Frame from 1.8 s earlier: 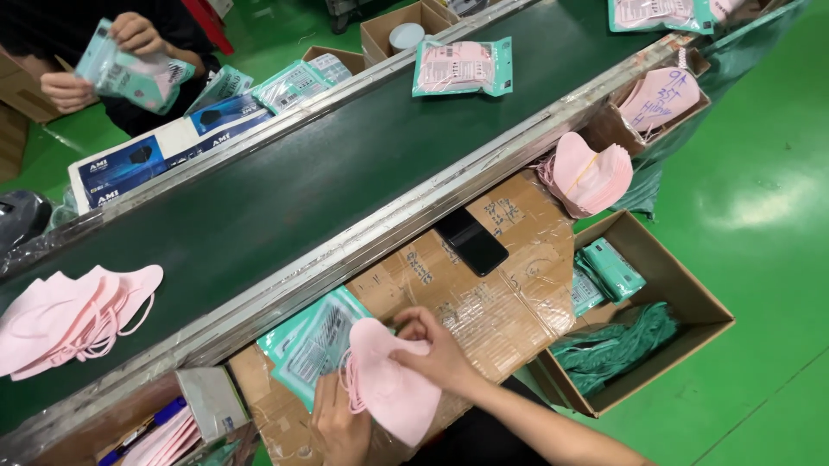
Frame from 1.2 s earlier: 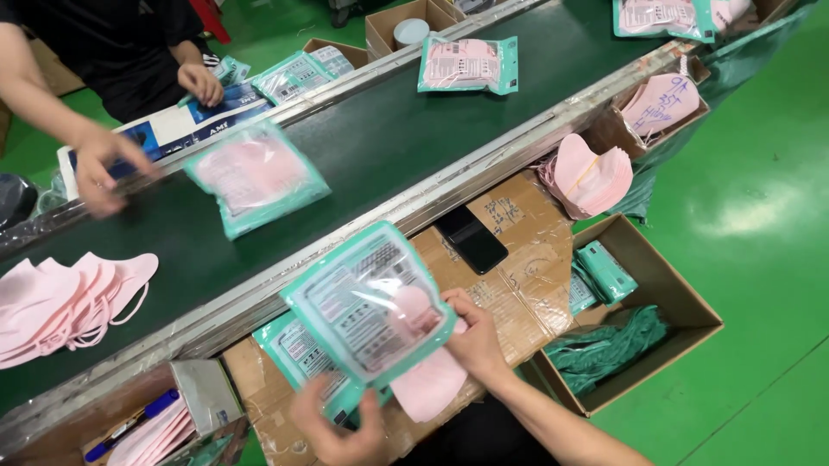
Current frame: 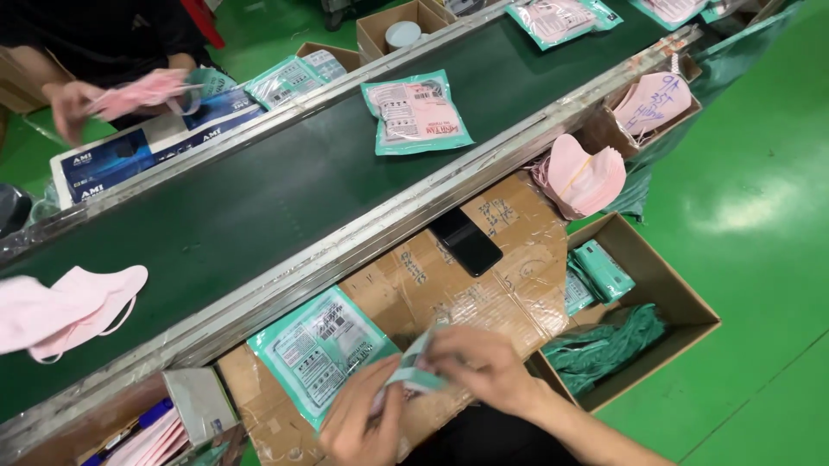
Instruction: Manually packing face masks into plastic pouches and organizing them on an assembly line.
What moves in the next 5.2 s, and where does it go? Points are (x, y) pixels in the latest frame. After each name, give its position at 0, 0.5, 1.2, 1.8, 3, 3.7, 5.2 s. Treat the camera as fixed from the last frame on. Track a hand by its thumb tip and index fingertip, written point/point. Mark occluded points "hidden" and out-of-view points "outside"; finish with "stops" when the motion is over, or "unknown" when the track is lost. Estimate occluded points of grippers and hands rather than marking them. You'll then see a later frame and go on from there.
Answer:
stack of pink face masks: (408, 375) (438, 395) (432, 412) (470, 304) hidden hidden hidden
teal plastic pouch: (412, 369) (428, 392) (427, 405) (467, 297) hidden hidden hidden
pile of empty teal pouches: (324, 355) (324, 355) (324, 355) (324, 355) (294, 397) (285, 421) (314, 386)
stack of pink face masks: (75, 308) (75, 308) (75, 308) (75, 308) (75, 308) (75, 308) (495, 313)
left hand: (400, 379)/(392, 358) (373, 397)/(370, 384) (408, 397)/(403, 385) (353, 405)/(340, 383) (295, 416)/(258, 408) (255, 397)/(207, 380) (465, 370)/(396, 300)
right hand: (438, 368)/(435, 353) (463, 325)/(468, 329) (438, 374)/(443, 372) (499, 297)/(523, 290) (357, 367)/(358, 324) (400, 326)/(385, 313) (484, 340)/(484, 294)

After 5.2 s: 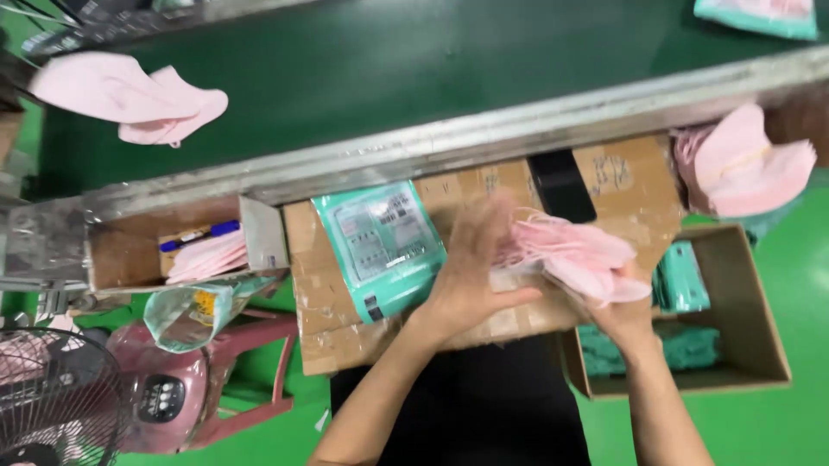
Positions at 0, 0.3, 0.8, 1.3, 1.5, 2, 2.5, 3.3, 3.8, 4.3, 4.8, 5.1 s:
stack of pink face masks: (567, 255) (546, 249) (547, 275) (562, 254) (582, 250) (456, 276) (472, 280) (465, 239) (458, 247) (482, 298) (463, 312) (456, 309)
teal plastic pouch: (380, 238) (380, 238) (380, 238) (380, 238) (380, 238) (384, 240) (383, 242) (386, 198) (432, 244) (471, 284) (487, 299) (484, 293)
left hand: (537, 296)/(503, 200) (531, 284)/(494, 200) (537, 303)/(512, 222) (527, 283)/(499, 230) (441, 289)/(443, 276) (430, 271)/(428, 252) (413, 260)/(410, 250) (427, 256)/(422, 242) (460, 285)/(458, 254) (417, 269)/(417, 251) (444, 282)/(446, 277) (454, 272)/(453, 268)
right hand: (561, 277)/(587, 233) (543, 269)/(588, 208) (534, 289)/(581, 218) (569, 264)/(566, 246) (591, 253)/(596, 232) (465, 264)/(454, 255) (466, 270)/(467, 258) (481, 266)/(468, 255) (495, 266)/(502, 245) (538, 245)/(540, 237) (515, 260)/(516, 261) (495, 274)/(492, 264)

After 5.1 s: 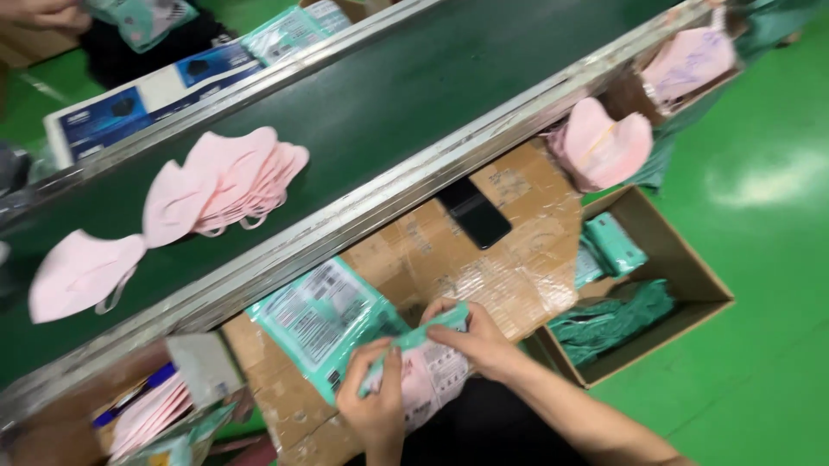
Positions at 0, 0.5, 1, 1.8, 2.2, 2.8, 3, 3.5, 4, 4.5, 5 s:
teal plastic pouch: (420, 365) (373, 236) (327, 109) hidden hidden hidden hidden hidden hidden hidden hidden
stack of pink face masks: (223, 184) (191, 223) (428, 328) (447, 341) (446, 306) (378, 377) (381, 385) (409, 359) (393, 315) (395, 371) (447, 390)
teal plastic pouch: (321, 317) (321, 317) (321, 317) (321, 317) (321, 317) (320, 347) (316, 342) (372, 313) (400, 302) (412, 359) (439, 379)
left hand: (392, 352)/(390, 350) (260, 222)/(205, 180) (446, 339)/(448, 306) (464, 353)/(422, 306) (365, 368)/(357, 354) (352, 370)/(348, 364) (349, 367)/(338, 361) (388, 364)/(384, 348) (443, 364)/(434, 345) (398, 375)/(392, 359) (395, 380)/(393, 375)
right hand: (431, 337)/(427, 328) (522, 238)/(513, 228) (463, 323)/(454, 270) (455, 368)/(457, 285) (474, 291)/(467, 275) (399, 337)/(392, 329) (398, 346)/(397, 334) (422, 332)/(429, 317) (440, 327)/(430, 321) (450, 339)/(445, 313) (464, 318)/(465, 316)

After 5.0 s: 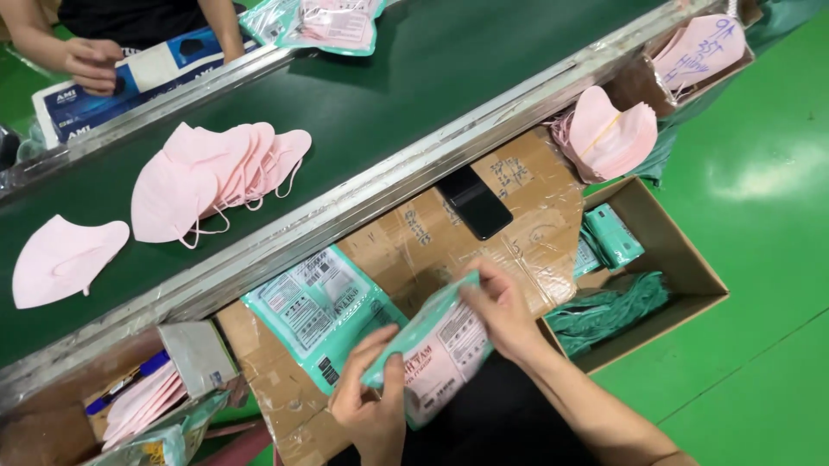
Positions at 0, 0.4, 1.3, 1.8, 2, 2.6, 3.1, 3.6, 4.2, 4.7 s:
stack of pink face masks: (440, 356) (437, 364) (432, 371) outside hidden hidden hidden hidden hidden hidden
teal plastic pouch: (433, 351) (429, 355) (421, 360) outside hidden hidden hidden outside stops
left hand: (389, 352)/(387, 347) (406, 362)/(402, 354) (402, 348)/(396, 340) (427, 344)/(422, 323) (464, 345)/(461, 324) (459, 334)/(459, 325) (459, 332)/(459, 325) (466, 330)/(466, 326) stops
right hand: (459, 291)/(460, 289) (452, 314)/(460, 317) (436, 348)/(420, 319) (595, 143)/(587, 109) (474, 251)/(464, 244) (448, 285)/(448, 284) (449, 284)/(448, 282) stops

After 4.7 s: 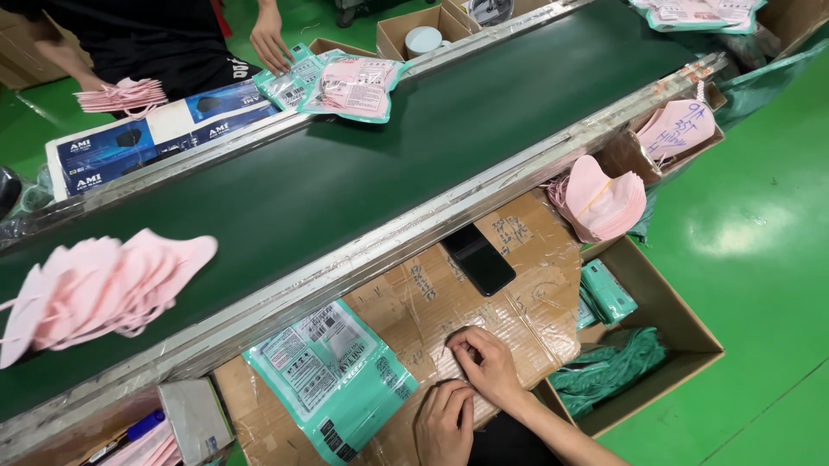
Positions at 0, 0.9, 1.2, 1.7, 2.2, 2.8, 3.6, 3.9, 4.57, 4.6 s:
stack of pink face masks: (106, 287) (176, 241) (344, 296) (468, 363) (475, 358) (478, 355) (462, 349) (445, 364) (371, 433) (376, 432)
teal plastic pouch: (321, 365) (321, 365) (321, 365) (321, 365) (321, 365) (321, 365) (321, 365) (321, 365) (306, 397) (302, 395)
left hand: (470, 397)/(470, 391) (239, 234)/(227, 206) (370, 332)/(388, 297) (464, 388)/(425, 329) (481, 385)/(425, 326) (480, 386)/(428, 327) (455, 367)/(421, 328) (402, 412)/(387, 389) (348, 421)/(339, 406) (346, 423)/(338, 408)
right hand: (457, 347)/(454, 345) (434, 354)/(431, 353) (454, 346)/(457, 291) (473, 384)/(474, 305) (472, 382)/(484, 297) (470, 380)/(485, 297) (481, 369)/(468, 342) (478, 346)/(470, 322) (388, 392)/(385, 382) (391, 394)/(389, 388)

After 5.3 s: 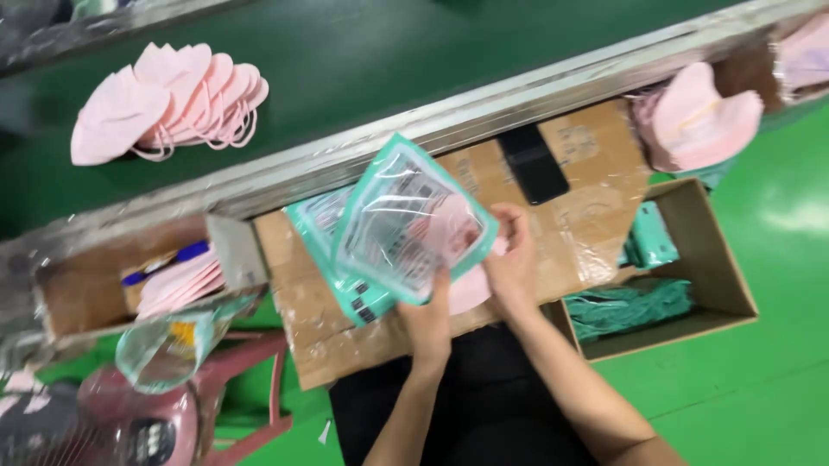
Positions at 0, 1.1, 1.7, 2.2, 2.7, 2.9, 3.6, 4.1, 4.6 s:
stack of pink face masks: (460, 252) (481, 287) (498, 306) (632, 124) hidden hidden hidden hidden hidden
teal plastic pouch: (412, 220) (465, 280) (474, 298) (622, 128) hidden hidden hidden hidden hidden
stack of pink face masks: (168, 104) (168, 104) (168, 104) (168, 104) (375, 117) (519, 222) (528, 249) (528, 238) (446, 268)
teal plastic pouch: hidden (370, 226) (370, 226) (370, 226) (370, 226) (370, 226) (370, 226) (370, 226) (363, 247)
left hand: (448, 268)/(420, 251) (409, 278)/(409, 268) (462, 293)/(459, 281) (375, 171)/(333, 135) (404, 148)/(414, 116) (504, 258)/(517, 222) (520, 275)/(490, 218) (510, 270)/(474, 222) (396, 276)/(396, 256)
right hand: (461, 241)/(478, 219) (529, 245)/(526, 232) (517, 275)/(516, 264) (675, 160)/(646, 136) (549, 218)/(560, 173) (515, 248)/(518, 203) (519, 275)/(558, 198) (547, 250)/(541, 227) (462, 252)/(454, 230)

